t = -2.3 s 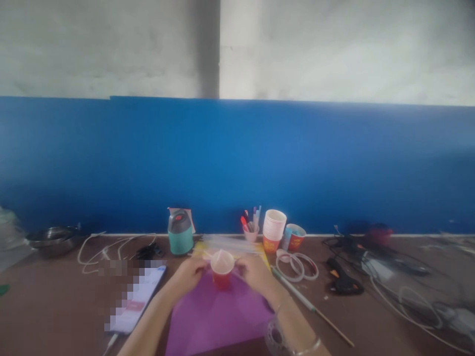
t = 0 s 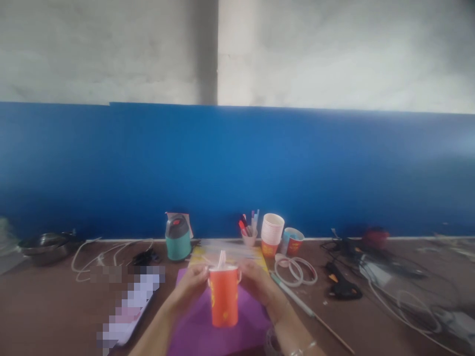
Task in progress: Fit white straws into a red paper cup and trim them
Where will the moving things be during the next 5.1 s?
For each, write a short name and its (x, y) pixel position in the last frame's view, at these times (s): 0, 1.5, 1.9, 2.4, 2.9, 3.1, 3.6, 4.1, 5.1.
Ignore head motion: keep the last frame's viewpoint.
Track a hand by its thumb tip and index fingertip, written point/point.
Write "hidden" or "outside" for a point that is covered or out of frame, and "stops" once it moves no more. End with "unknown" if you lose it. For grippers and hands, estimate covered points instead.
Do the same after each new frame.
red paper cup fitted with straws: (224, 295) (226, 273) (225, 278) (224, 279) (223, 277) (222, 274) (223, 272) (223, 272) (222, 276)
left hand: (210, 271)/(215, 286) (211, 265)/(210, 272) (211, 271)/(208, 278) (210, 281)/(215, 280) (210, 274)/(216, 275) (209, 275)/(214, 277) (221, 279)/(225, 266) (221, 277)/(228, 272) (227, 281)/(223, 259)
right hand: (240, 265)/(237, 278) (238, 261)/(238, 265) (240, 274)/(236, 271) (237, 275)/(237, 276) (237, 276)/(237, 283) (236, 273)/(235, 278) (236, 275)/(233, 279) (236, 274)/(232, 277) (223, 261)/(221, 264)

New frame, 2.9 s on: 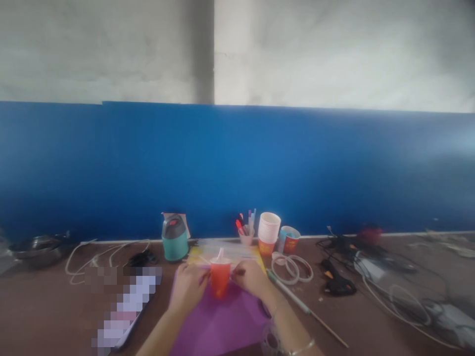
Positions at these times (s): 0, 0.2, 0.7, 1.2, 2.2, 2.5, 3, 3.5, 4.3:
red paper cup fitted with straws: (220, 277) (219, 274) (220, 272) (220, 272) (219, 276) (221, 275) (221, 274) (217, 275) (215, 243)
left hand: (207, 274)/(213, 275) (206, 275)/(211, 277) (218, 279)/(222, 266) (218, 277)/(225, 272) (224, 281)/(220, 259) (221, 293)/(219, 258) (217, 291)/(219, 258) (219, 290)/(217, 260) (209, 296)/(195, 277)
right hand: (234, 276)/(234, 283) (233, 273)/(232, 277) (233, 275)/(231, 279) (233, 273)/(229, 277) (220, 261)/(218, 264) (226, 269)/(221, 251) (230, 286)/(228, 256) (223, 289)/(227, 260) (268, 295)/(265, 289)

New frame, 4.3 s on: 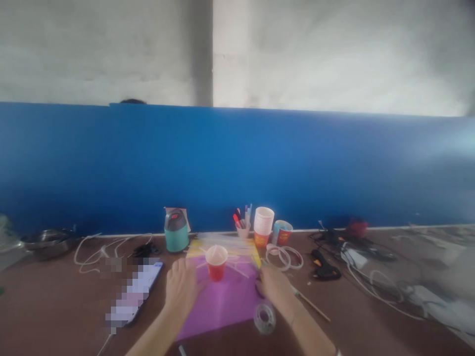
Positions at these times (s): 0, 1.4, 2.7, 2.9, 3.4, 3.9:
purple paper sheet: (217, 296) (217, 296) (214, 279) (214, 274) (213, 270) (212, 245)
teal paper sheet: hidden hidden (186, 312) (215, 297) (212, 301) (210, 285)
left hand: (208, 279)/(196, 264) (207, 245)/(203, 228) (208, 309)/(219, 305) (204, 297)/(215, 294) (212, 308)/(222, 304) (225, 312)/(235, 295)
right hand: (262, 279)/(259, 275) (270, 281)/(266, 276) (236, 269)/(232, 260) (235, 266)/(231, 268) (234, 289)/(235, 299) (239, 256)/(240, 267)

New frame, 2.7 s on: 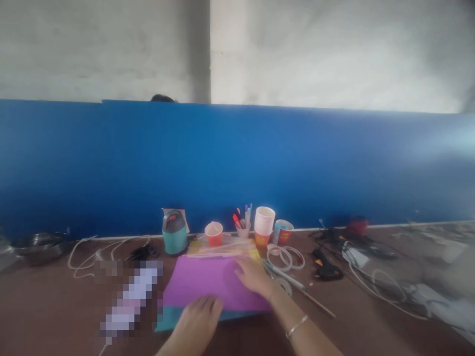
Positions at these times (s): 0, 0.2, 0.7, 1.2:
purple paper sheet: (214, 282) (214, 277) (213, 273) (212, 247)
teal paper sheet: (186, 316) (216, 301) (213, 305) (210, 288)
left hand: (208, 313)/(219, 309) (204, 301)/(215, 297) (212, 312)/(222, 308) (226, 315)/(235, 298)
right hand: (237, 271)/(232, 261) (236, 268)/(232, 270) (235, 292)/(236, 302) (240, 258)/(241, 269)

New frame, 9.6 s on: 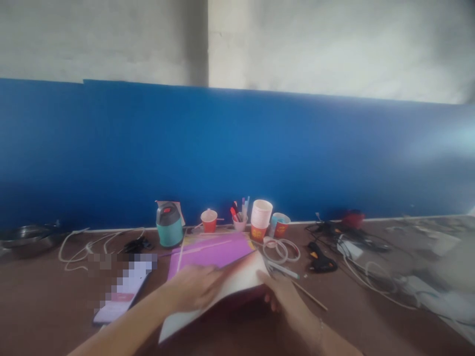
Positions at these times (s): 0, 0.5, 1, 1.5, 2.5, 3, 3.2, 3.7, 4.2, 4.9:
purple paper sheet: (209, 254) (211, 254) (205, 253) (193, 262) (218, 252) stops
white paper sheet: (226, 289) (234, 272) (220, 275) (227, 222) hidden (200, 301) (204, 305) (203, 304) (220, 304) (224, 291)
left hand: (213, 290)/(225, 276) (215, 283)/(222, 282) (207, 311)/(217, 276) (213, 289)/(220, 272) unknown
right hand: (258, 272)/(261, 285) (254, 281)/(257, 267) (248, 265)/(245, 273) (288, 231)/(289, 232) (242, 314)/(233, 316) (231, 345)/(239, 352) (263, 293)/(254, 285) (283, 280)/(272, 269) (269, 290)/(264, 292) (274, 213)/(271, 209)

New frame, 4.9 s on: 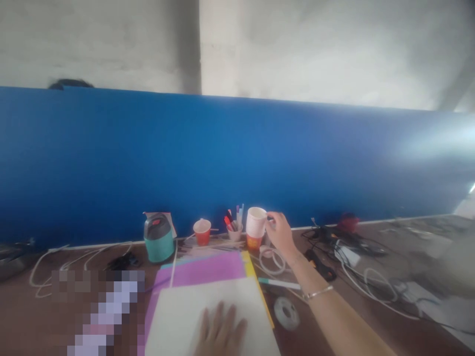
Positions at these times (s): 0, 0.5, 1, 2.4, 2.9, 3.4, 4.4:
empty red paper cup: (257, 215) (255, 215) (255, 207) (225, 312) (216, 309) (207, 306) (219, 297)
right hand: (269, 222)/(266, 217) (261, 216)/(258, 220) (263, 207)/(257, 204) (254, 318)/(245, 314) unknown

